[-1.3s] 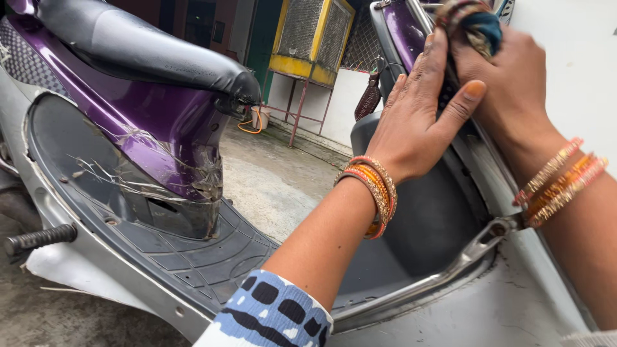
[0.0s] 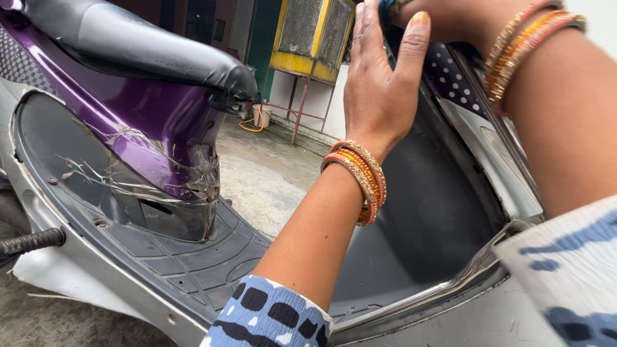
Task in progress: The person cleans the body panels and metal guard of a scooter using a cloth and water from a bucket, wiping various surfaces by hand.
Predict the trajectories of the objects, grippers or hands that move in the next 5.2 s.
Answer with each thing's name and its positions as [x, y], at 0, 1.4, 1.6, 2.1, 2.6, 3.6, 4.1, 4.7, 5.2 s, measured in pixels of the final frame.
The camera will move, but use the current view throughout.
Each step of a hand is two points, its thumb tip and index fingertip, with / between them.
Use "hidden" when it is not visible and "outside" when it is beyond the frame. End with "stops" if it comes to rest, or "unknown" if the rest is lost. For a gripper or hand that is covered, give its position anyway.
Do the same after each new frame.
blue patterned cloth: [389, 10] [570, 210] [528, 167] [439, 77] [568, 192] [582, 161] outside [589, 175] [602, 248]
left hand: [423, 24]/outside [572, 237]/[571, 193] [489, 151]/[496, 101] [477, 126]/[447, 66] [603, 220]/[573, 167] outside/[547, 108] [591, 183]/[569, 118] outside/[567, 125] outside
right hand: [404, 15]/[413, 12] [548, 225]/[533, 152] [477, 145]/[484, 72] [428, 119]/[425, 57] [544, 211]/[545, 151] [568, 165]/[578, 145] [612, 264]/outside [568, 195]/[592, 158] [575, 256]/[612, 222]

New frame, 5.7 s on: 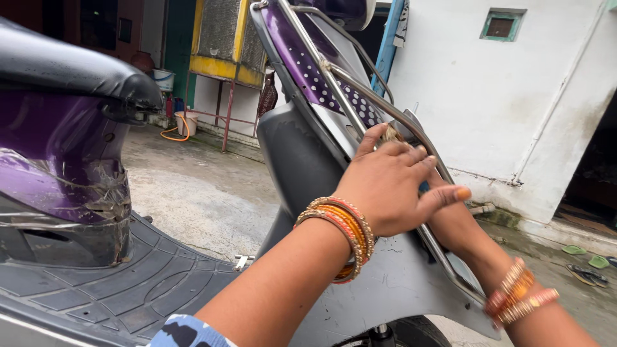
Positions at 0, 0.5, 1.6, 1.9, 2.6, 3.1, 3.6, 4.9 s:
blue patterned cloth: [410, 164] [472, 273] [462, 262] [492, 210] [484, 298] [465, 284] [480, 289] [404, 255]
left hand: [460, 193]/[426, 154] [449, 222]/[418, 177] [439, 236]/[427, 190] [434, 227]/[423, 187] [440, 241]/[413, 232] [449, 248]/[419, 235] [465, 281]/[427, 245] [380, 296]/[395, 235]
right hand: [403, 190]/[404, 156] [454, 252]/[448, 249] [467, 229]/[447, 230] [515, 193]/[476, 189] [487, 290]/[489, 278] [476, 270]/[468, 260] [483, 281]/[483, 270] [342, 284]/[370, 241]

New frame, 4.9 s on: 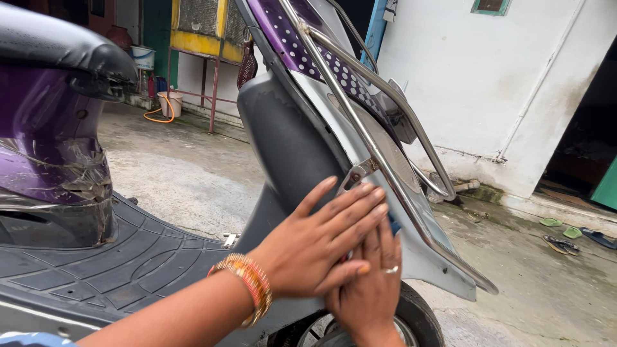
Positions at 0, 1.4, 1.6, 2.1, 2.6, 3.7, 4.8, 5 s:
blue patterned cloth: [390, 226] [319, 267] [315, 202] hidden hidden [212, 280] [198, 294] [203, 288]
left hand: [367, 264]/[381, 205] [295, 328]/[295, 269] [287, 263]/[283, 212] [187, 286]/[202, 289] [161, 303]/[178, 308] [161, 310]/[175, 305] [152, 326]/[161, 304] [157, 318]/[165, 297]
right hand: [331, 256]/[358, 214] [285, 307]/[293, 272] [278, 260]/[283, 218] [196, 294]/[209, 291] [173, 313]/[186, 303] [175, 316]/[180, 310] [145, 326]/[159, 319] [155, 318]/[165, 316]

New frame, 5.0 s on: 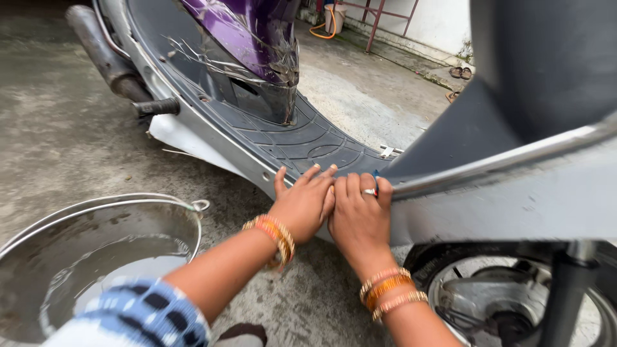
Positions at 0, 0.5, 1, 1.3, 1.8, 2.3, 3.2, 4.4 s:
blue patterned cloth: [376, 177] [379, 170] [327, 203] [322, 201] [382, 184] [359, 211] [326, 158] [327, 147]
left hand: [331, 192]/[335, 178] [334, 197]/[338, 175] [322, 199]/[333, 181] [319, 194]/[333, 183] [369, 145]/[367, 147] [313, 198]/[321, 182] [298, 189]/[297, 159] [292, 181]/[295, 163]
right hand: [335, 190]/[341, 191] [342, 193]/[347, 186] [333, 202]/[340, 190] [325, 205]/[335, 189] [359, 174]/[381, 156] [349, 186]/[356, 183] [334, 162]/[319, 161] [335, 151]/[326, 149]

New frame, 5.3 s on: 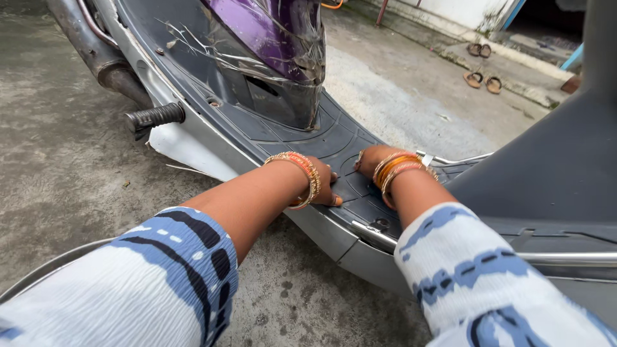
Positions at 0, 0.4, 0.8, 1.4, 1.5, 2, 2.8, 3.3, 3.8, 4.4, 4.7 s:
blue patterned cloth: [359, 162] [359, 163] [360, 179] [361, 162] [350, 165] [351, 158] [358, 175] [349, 173] [323, 180] [334, 173] [326, 178]
left hand: [340, 205]/[334, 177] [339, 208]/[333, 179] [340, 211]/[332, 182] [336, 211]/[330, 182] [336, 211]/[330, 182] [336, 207]/[329, 180] [335, 207]/[327, 182] [336, 209]/[328, 182] [336, 205]/[305, 157] [333, 210]/[309, 162] [324, 209]/[281, 148]
right hand: [356, 168]/[370, 168] [362, 170]/[365, 169] [375, 185]/[351, 178] [370, 168]/[366, 167] [362, 170]/[351, 168] [362, 166]/[350, 141] [374, 181]/[353, 171] [351, 176]/[349, 168] [319, 168]/[312, 158] [330, 173]/[325, 163] [322, 195]/[311, 178]

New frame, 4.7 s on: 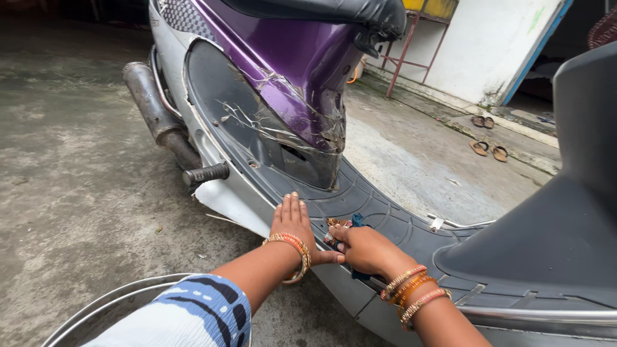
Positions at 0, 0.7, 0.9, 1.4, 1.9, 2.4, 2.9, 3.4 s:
blue patterned cloth: [343, 231] [310, 209] [305, 205] [316, 205] [314, 195] [343, 218] [317, 212] [305, 193]
left hand: [342, 261]/[305, 203] [289, 236]/[280, 187] [284, 235]/[280, 186] [279, 233]/[280, 187] [298, 238]/[295, 198] [288, 219]/[300, 202] [284, 223]/[302, 196] [266, 224]/[286, 190]
right hand: [340, 247]/[331, 230] [312, 204]/[303, 196] [305, 207]/[294, 195] [315, 202]/[310, 197] [314, 216]/[299, 207] [338, 209]/[329, 201] [317, 232]/[306, 220] [298, 211]/[290, 201]

